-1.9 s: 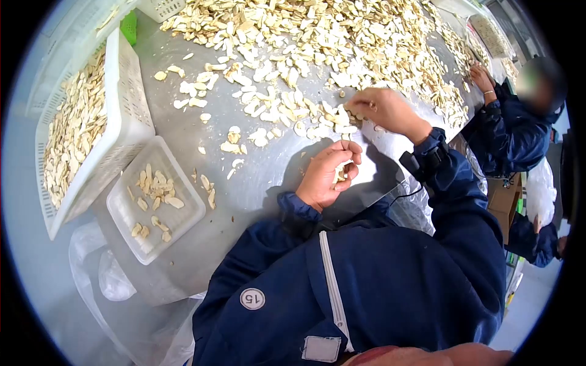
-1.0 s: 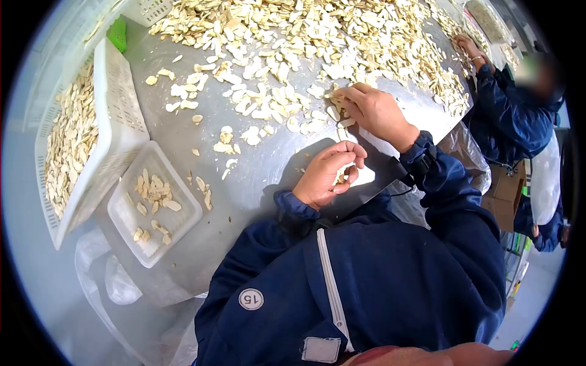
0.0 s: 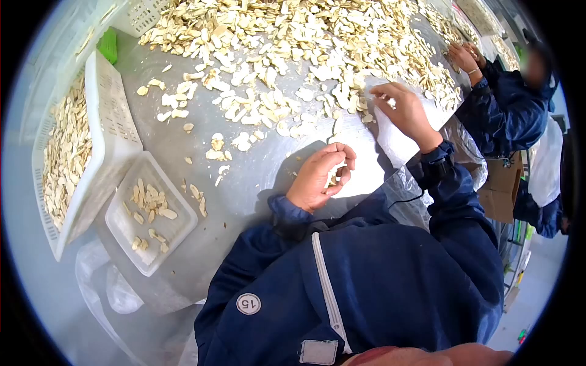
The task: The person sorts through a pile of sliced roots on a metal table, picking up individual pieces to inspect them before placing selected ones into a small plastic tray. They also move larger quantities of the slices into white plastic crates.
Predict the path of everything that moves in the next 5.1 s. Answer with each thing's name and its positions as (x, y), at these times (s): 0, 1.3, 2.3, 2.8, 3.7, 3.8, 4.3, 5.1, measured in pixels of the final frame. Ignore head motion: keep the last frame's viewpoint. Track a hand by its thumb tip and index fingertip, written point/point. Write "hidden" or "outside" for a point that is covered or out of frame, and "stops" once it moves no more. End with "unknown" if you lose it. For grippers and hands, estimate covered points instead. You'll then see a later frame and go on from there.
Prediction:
handful of pale root slices: (334, 175) (334, 169) (334, 168) (333, 167) (340, 175) (342, 176) (342, 178) (320, 162)
left hand: (343, 155)/(349, 160) (338, 149)/(349, 153) (338, 148)/(348, 152) (336, 147)/(346, 152) (348, 157)/(351, 161) (348, 153)/(354, 161) (349, 156)/(355, 163) (312, 135)/(329, 141)
right hand: (375, 102)/(371, 91) (351, 97)/(347, 84) (330, 89)/(317, 82) (313, 75)/(306, 66) (385, 109)/(378, 98) (376, 116)/(369, 104) (390, 106)/(385, 97) (366, 176)/(365, 165)

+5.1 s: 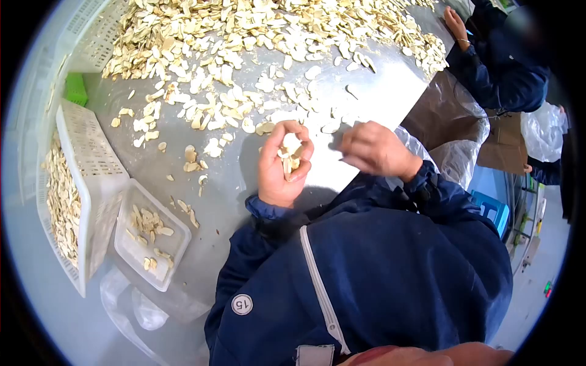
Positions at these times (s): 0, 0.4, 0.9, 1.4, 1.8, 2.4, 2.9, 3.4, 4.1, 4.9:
handful of pale root slices: (289, 154) (267, 153) (256, 155) (255, 154) (248, 155) (253, 154) (255, 157) (263, 177) (271, 167) (252, 174)
left hand: (275, 127)/(294, 129) (245, 130)/(263, 131) (237, 132)/(250, 134) (238, 133)/(249, 133) (227, 136)/(239, 137) (239, 133)/(251, 135) (241, 134)/(254, 140) (250, 152)/(265, 158) (268, 151)/(281, 151) (234, 159)/(249, 162)
right hand: (348, 155)/(343, 145) (340, 121)/(336, 111) (321, 130)/(316, 120) (333, 122)/(327, 111) (291, 139)/(275, 122) (357, 106)/(350, 91) (456, 51)/(449, 41) (355, 40)/(358, 35) (182, 177)/(165, 168) (202, 88)/(198, 86)

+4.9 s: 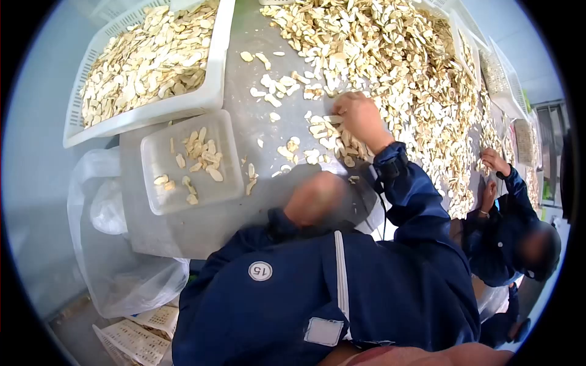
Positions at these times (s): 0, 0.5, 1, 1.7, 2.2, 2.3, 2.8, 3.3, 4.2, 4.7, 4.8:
left hand: (330, 179)/(335, 188) (327, 174)/(334, 183) (322, 167)/(338, 174) (329, 173)/(338, 179) (326, 172)/(338, 177) (329, 174)/(340, 178) (332, 178)/(342, 181) (331, 176)/(342, 181) (333, 170)/(356, 178) (332, 175)/(353, 181) (333, 176)/(353, 181)
right hand: (339, 112)/(338, 108) (343, 105)/(341, 100) (320, 96)/(316, 77) (391, 140)/(385, 127) (388, 194)/(384, 184) (399, 183)/(397, 174) (394, 165)/(395, 162) (369, 185)/(372, 180) (355, 207)/(355, 192) (361, 199)/(357, 187) (365, 198)/(359, 188)

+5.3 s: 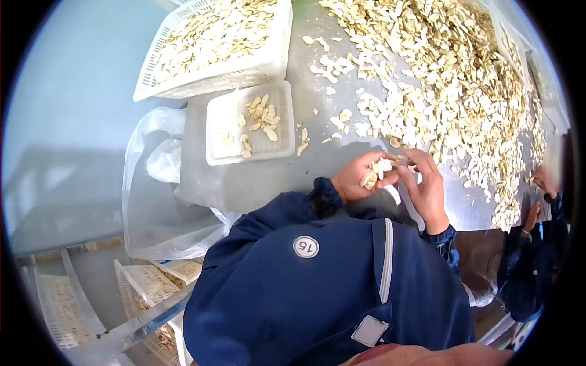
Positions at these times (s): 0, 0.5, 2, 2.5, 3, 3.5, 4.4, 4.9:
small bunch of white root slices: hidden hidden hidden hidden hidden hidden (413, 154) (388, 172)
small round root slice: (400, 161) (415, 167) hidden hidden hidden hidden hidden hidden
left hand: (379, 153)/(394, 156) (245, 48)/(294, 21) (393, 161)/(407, 170) (397, 164)/(409, 170) unknown
right hand: (405, 167)/(405, 151) (422, 171)/(423, 159) (430, 150)/(433, 148) (367, 137)/(359, 117) (425, 143)/(428, 139) (400, 135)/(398, 128) (419, 165)/(414, 158) (456, 157)/(458, 147)

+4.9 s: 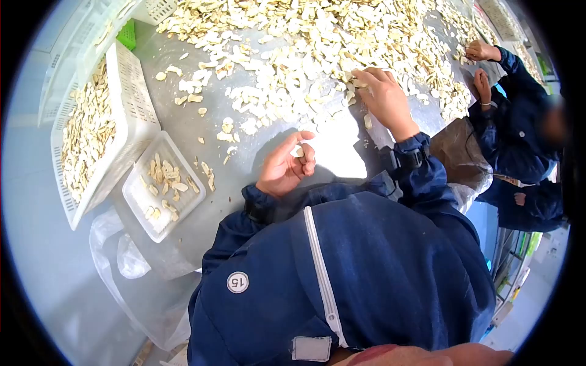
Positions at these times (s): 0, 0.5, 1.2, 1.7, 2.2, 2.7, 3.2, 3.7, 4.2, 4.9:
right hand: (362, 87)/(358, 76) (373, 85)/(373, 79) (362, 97)/(362, 87) (362, 99)/(365, 97) (362, 97)/(363, 92) (378, 98)/(375, 86) (356, 108)/(351, 103) (332, 123)/(324, 114) (307, 114)/(296, 105) (279, 77)/(281, 73)

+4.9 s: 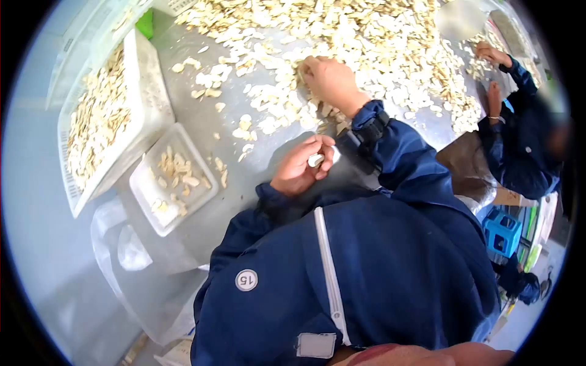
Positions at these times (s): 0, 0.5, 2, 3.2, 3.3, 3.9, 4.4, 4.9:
oval pale root slice: hidden hidden hidden hidden hidden hidden (268, 79) (338, 138)
right hand: (300, 78)/(302, 75) (306, 84)/(307, 77) (311, 84)/(312, 76) (307, 63)/(304, 57) (325, 60)/(325, 57) (295, 34)/(294, 32) (272, 85)/(262, 75) (345, 138)/(342, 137)

